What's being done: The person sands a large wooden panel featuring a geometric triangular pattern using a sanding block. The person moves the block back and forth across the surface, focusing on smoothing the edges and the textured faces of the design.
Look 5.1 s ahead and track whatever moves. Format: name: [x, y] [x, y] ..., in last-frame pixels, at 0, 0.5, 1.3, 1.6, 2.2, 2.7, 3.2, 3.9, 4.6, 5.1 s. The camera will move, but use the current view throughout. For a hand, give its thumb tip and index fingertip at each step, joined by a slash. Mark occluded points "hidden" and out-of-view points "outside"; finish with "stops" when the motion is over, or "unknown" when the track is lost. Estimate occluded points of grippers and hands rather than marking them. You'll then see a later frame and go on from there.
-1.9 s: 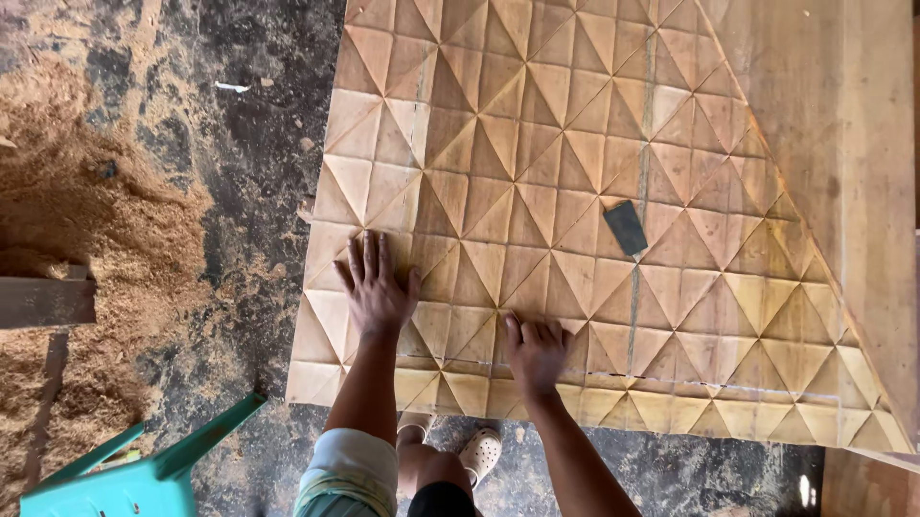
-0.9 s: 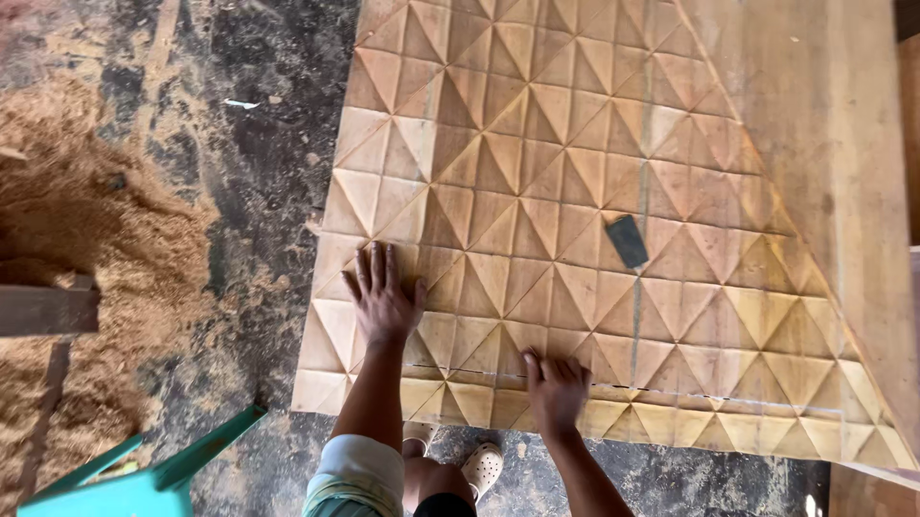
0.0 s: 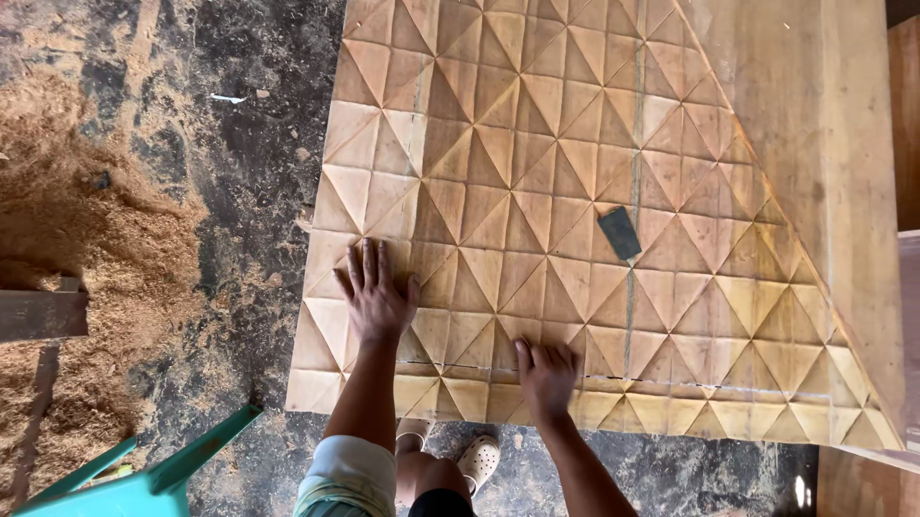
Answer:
small reddish-brown sandpaper piece: [522, 343] [529, 363] [518, 341] [513, 331] [582, 410] [618, 447] [592, 425] [567, 381] [572, 380] hidden
left hand: [414, 278]/[379, 241] [415, 276]/[380, 240] [417, 281]/[381, 246] [416, 279]/[381, 246] [417, 279]/[382, 245] [432, 302]/[420, 263] [501, 411]/[515, 359] [589, 402]/[579, 367] [572, 382]/[565, 354] [566, 367]/[546, 362]
right hand: [517, 342]/[528, 357] [523, 350]/[535, 367] [515, 340]/[527, 356] [511, 336]/[522, 351] [577, 412]/[591, 445] [622, 444]/[627, 483] [589, 417]/[601, 454] [564, 370]/[558, 383] [575, 381]/[575, 396] [624, 344]/[626, 344]

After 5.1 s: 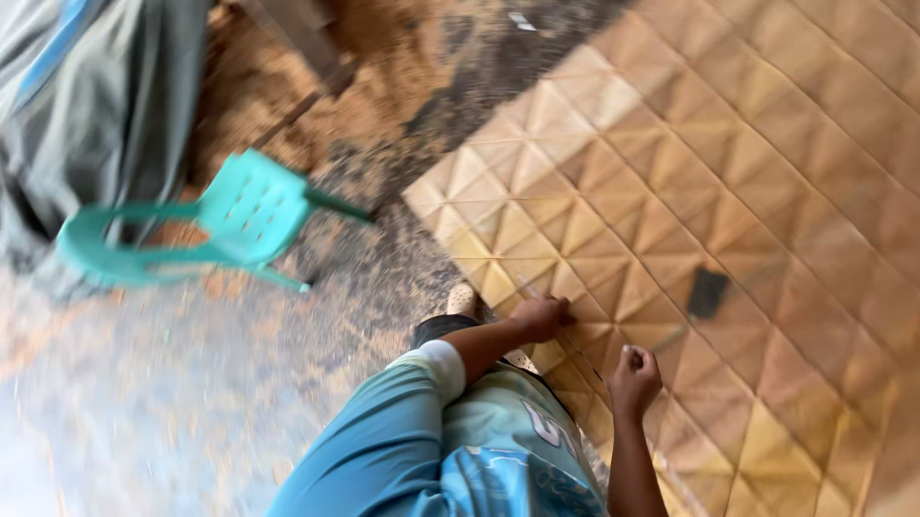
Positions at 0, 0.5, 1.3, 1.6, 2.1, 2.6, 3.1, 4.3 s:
small reddish-brown sandpaper piece: hidden hidden [517, 340] [555, 317] [550, 306] [566, 282] [569, 292] [597, 308]
left hand: [571, 323]/[562, 312] [562, 316]/[548, 314] [515, 348]/[524, 345] [556, 322]/[551, 317] [550, 309]/[545, 304] [561, 291]/[569, 276] [561, 296]/[569, 288] [571, 321]/[595, 310]
right hand: [626, 345]/[628, 350] [501, 298]/[511, 302] [584, 366]/[590, 370] [663, 382]/[692, 398] [675, 369]/[705, 392] stops

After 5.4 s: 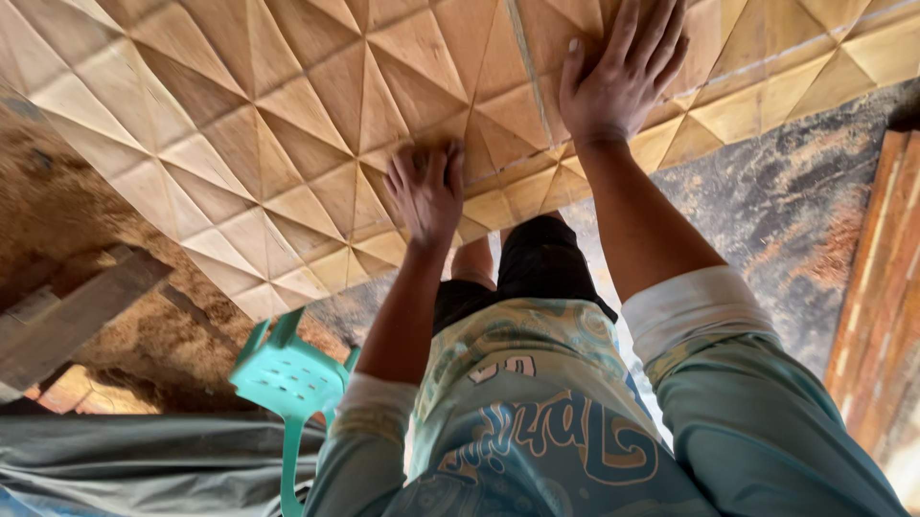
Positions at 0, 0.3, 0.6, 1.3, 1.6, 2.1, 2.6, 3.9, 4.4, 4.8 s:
small reddish-brown sandpaper piece: [453, 149] [450, 167] [449, 162] [448, 171] [450, 145] [445, 173] [443, 144] [459, 123] [453, 146] [454, 166]

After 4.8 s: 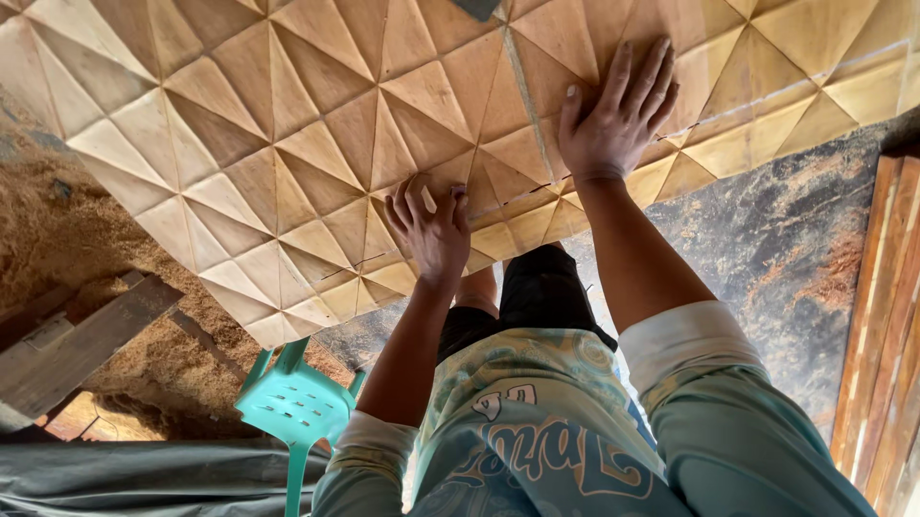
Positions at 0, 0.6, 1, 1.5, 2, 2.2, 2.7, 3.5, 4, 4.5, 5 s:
small reddish-brown sandpaper piece: [459, 192] [459, 161] [456, 200] [440, 228] [441, 257] [447, 261] [458, 198] [446, 192] [444, 190] [442, 198] [439, 197]
left hand: [466, 173]/[457, 172] [467, 175]/[459, 175] [464, 181]/[451, 177] [449, 233]/[440, 241] [435, 239]/[425, 230] [436, 235]/[436, 227] [428, 264]/[423, 242] [401, 258]/[388, 207] [429, 267]/[400, 211] [427, 267]/[397, 211] [419, 264]/[398, 209]
right hand: [579, 74]/[634, 32] [577, 76]/[632, 34] [577, 74]/[632, 32] [575, 75]/[629, 34] [523, 154]/[553, 107] [464, 297]/[450, 258] [470, 229]/[456, 199] [453, 230]/[441, 190] [458, 240]/[440, 198] [459, 241]/[437, 194] [456, 233]/[434, 192]

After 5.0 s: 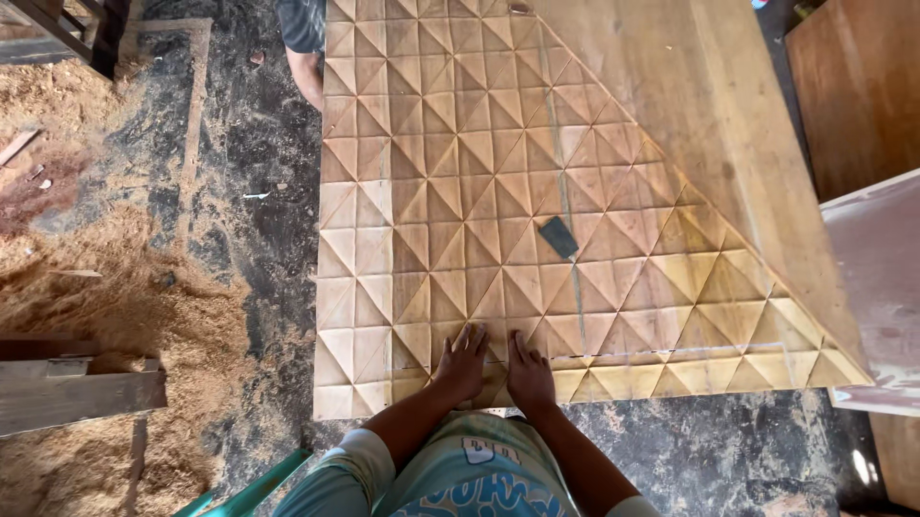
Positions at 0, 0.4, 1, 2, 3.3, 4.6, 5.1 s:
small reddish-brown sandpaper piece: [515, 336] [516, 311] hidden hidden hidden hidden hidden
left hand: [482, 380]/[485, 335] [483, 371]/[485, 330] [489, 378]/[484, 333] [505, 379]/[488, 333] [505, 378]/[487, 332] [504, 376]/[487, 328] [495, 340]/[489, 304]

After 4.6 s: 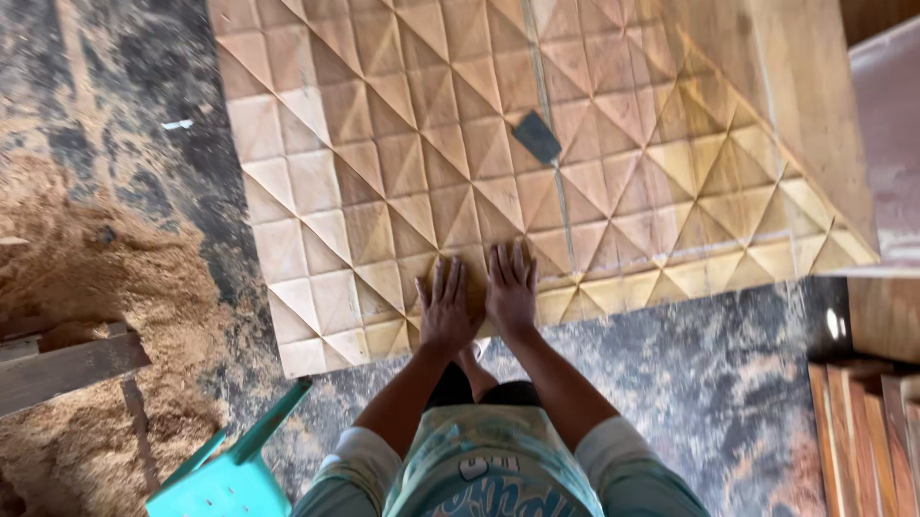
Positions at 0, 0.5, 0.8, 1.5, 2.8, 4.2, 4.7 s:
left hand: [486, 313]/[460, 262] [471, 275]/[460, 234] [468, 234]/[450, 195] stops
right hand: [492, 282]/[495, 253] [495, 285]/[498, 259] [498, 284]/[500, 259] [495, 279]/[503, 252] [491, 272]/[506, 250] [485, 270]/[502, 246] [487, 262]/[508, 244]

